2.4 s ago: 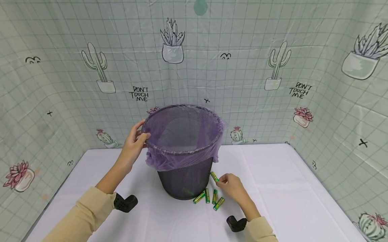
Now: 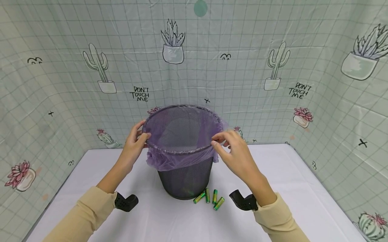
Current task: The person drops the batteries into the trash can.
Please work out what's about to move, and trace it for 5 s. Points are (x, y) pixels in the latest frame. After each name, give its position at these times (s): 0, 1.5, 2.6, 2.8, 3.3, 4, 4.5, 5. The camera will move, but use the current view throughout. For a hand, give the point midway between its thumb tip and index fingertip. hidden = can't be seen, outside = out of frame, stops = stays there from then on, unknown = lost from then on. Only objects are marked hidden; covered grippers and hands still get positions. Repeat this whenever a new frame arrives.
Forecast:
green and yellow battery: (219, 203) (217, 205) (216, 199) (216, 199) (213, 196) (213, 180) (218, 163) (213, 139)
right hand: (214, 142) (219, 203) (219, 205) (219, 205) (218, 202) (218, 186) (223, 169) (219, 148)

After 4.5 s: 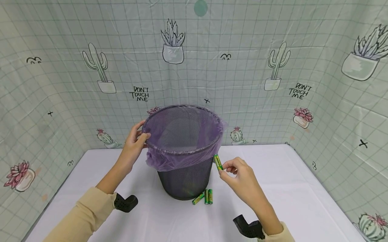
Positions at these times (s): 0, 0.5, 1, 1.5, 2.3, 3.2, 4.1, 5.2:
green and yellow battery: (218, 163) (213, 139) (204, 136) hidden hidden hidden hidden hidden
right hand: (223, 170) (219, 148) (213, 141) (214, 142) (220, 166) (215, 195) (213, 199) (214, 198)

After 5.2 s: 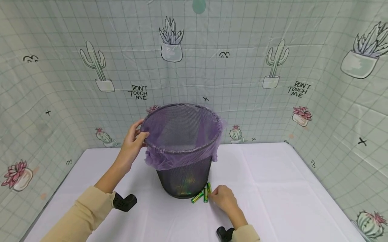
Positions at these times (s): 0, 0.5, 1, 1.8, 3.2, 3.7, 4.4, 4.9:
green and yellow battery: (209, 190) (209, 189) (210, 189) (214, 181) (213, 132) hidden hidden hidden
right hand: (213, 196) (213, 195) (215, 194) (219, 183) (217, 129) (217, 133) (221, 142) (220, 163)

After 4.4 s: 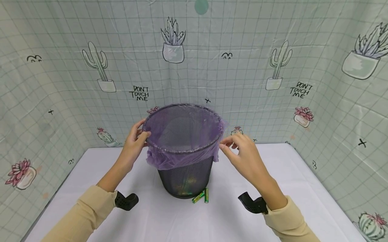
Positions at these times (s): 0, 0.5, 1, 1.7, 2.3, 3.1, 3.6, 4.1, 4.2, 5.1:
green and yellow battery: (207, 195) (207, 195) (207, 195) (207, 195) (207, 195) (208, 196) (208, 195) (211, 186) (212, 182) (219, 156)
right hand: (222, 145) (220, 166) (214, 184) (210, 197) (210, 199) (211, 201) (212, 200) (216, 191) (216, 188) (223, 163)

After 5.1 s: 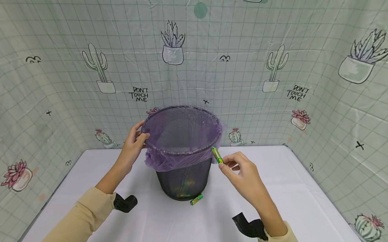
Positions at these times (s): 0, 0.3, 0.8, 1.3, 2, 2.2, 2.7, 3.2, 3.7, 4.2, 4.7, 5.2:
green and yellow battery: (217, 155) (216, 146) (208, 141) hidden hidden hidden hidden hidden hidden hidden hidden hidden
right hand: (221, 163) (221, 153) (215, 145) (211, 142) (215, 151) (216, 159) (213, 176) (207, 191) (203, 197) (202, 198) (204, 204) (206, 203)

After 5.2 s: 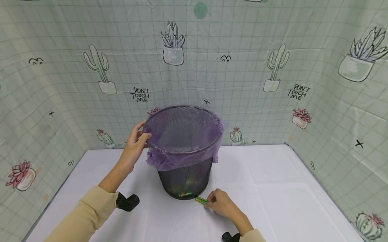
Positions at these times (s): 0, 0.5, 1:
green and yellow battery: (202, 201) (205, 191) (209, 171)
right hand: (207, 202) (211, 189) (214, 168)

